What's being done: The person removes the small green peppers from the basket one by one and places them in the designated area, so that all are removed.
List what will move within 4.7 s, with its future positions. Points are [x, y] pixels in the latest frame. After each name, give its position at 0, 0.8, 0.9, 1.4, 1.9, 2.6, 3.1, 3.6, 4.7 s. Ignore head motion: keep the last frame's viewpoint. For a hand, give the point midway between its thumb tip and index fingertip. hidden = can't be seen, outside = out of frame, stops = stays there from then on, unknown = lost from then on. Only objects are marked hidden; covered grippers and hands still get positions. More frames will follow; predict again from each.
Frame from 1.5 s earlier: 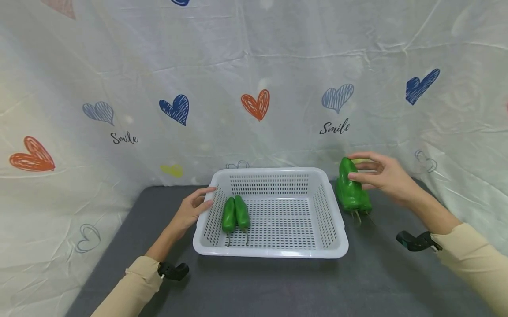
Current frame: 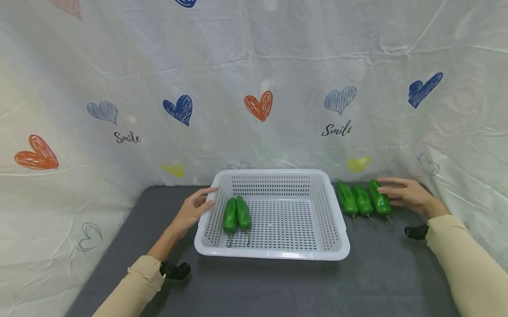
right hand: [376, 185] [376, 189] [377, 188] [380, 182] [376, 175] [354, 168] [336, 164] [310, 160] [263, 162]

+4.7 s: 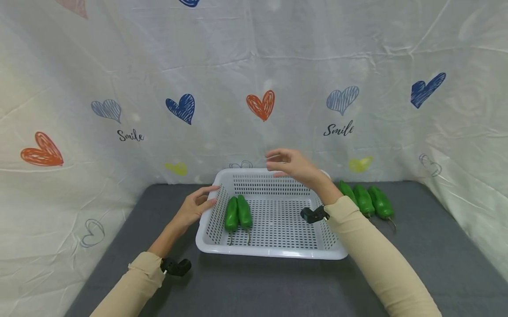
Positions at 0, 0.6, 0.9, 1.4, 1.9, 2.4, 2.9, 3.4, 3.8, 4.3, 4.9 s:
green pepper: [245, 212] [245, 212] [245, 212] [245, 212] [245, 212] [243, 215] [243, 214] [244, 212] [243, 211] [245, 210] [248, 202]
right hand: [265, 162] [249, 172] [242, 180] [240, 197] [238, 200] [235, 203] [234, 204] [237, 202] [238, 201] [240, 200] [243, 191]

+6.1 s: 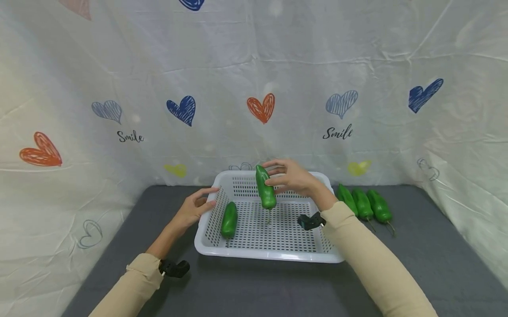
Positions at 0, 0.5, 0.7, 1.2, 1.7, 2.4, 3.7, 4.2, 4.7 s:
green pepper: [265, 188] [280, 185] [287, 184] [304, 180] [325, 181] [361, 190] [397, 197] [400, 198] [398, 205]
right hand: [262, 175] [277, 171] [284, 171] [303, 167] [325, 168] [362, 176] [397, 188] [401, 190] [397, 197]

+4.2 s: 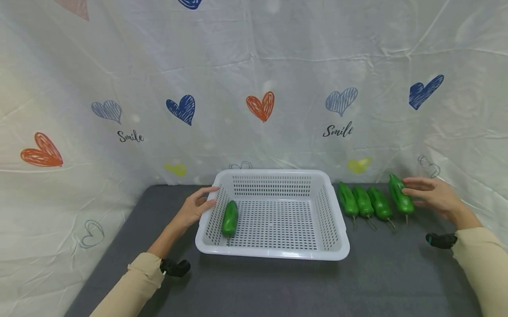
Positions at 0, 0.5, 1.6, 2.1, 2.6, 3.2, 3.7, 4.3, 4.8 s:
right hand: [401, 187] [398, 194] [401, 188] [379, 175] [335, 164] [278, 166] [255, 175] [239, 184] [232, 196]

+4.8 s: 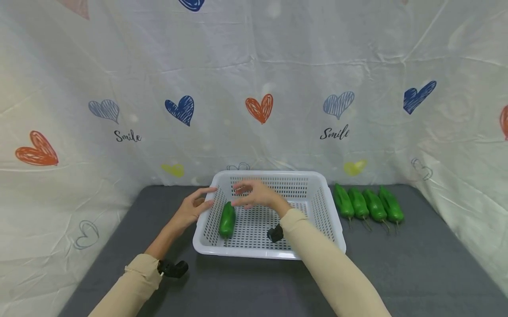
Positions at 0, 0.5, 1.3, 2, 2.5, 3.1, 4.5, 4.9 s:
green pepper: [227, 220] [227, 220] [227, 220] [227, 220] [228, 216] [239, 203] [268, 183] [283, 179]
right hand: [230, 196] [228, 203] [225, 206] [224, 206] [223, 200] [234, 190] [264, 166] [280, 163]

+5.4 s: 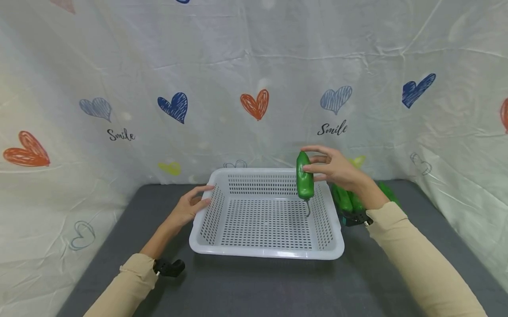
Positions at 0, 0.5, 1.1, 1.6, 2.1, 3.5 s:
green pepper: [305, 176] [333, 177] [368, 188] [389, 195] [408, 199] [406, 204]
right hand: [302, 160] [332, 160] [367, 172] [388, 178] [407, 184] [403, 191]

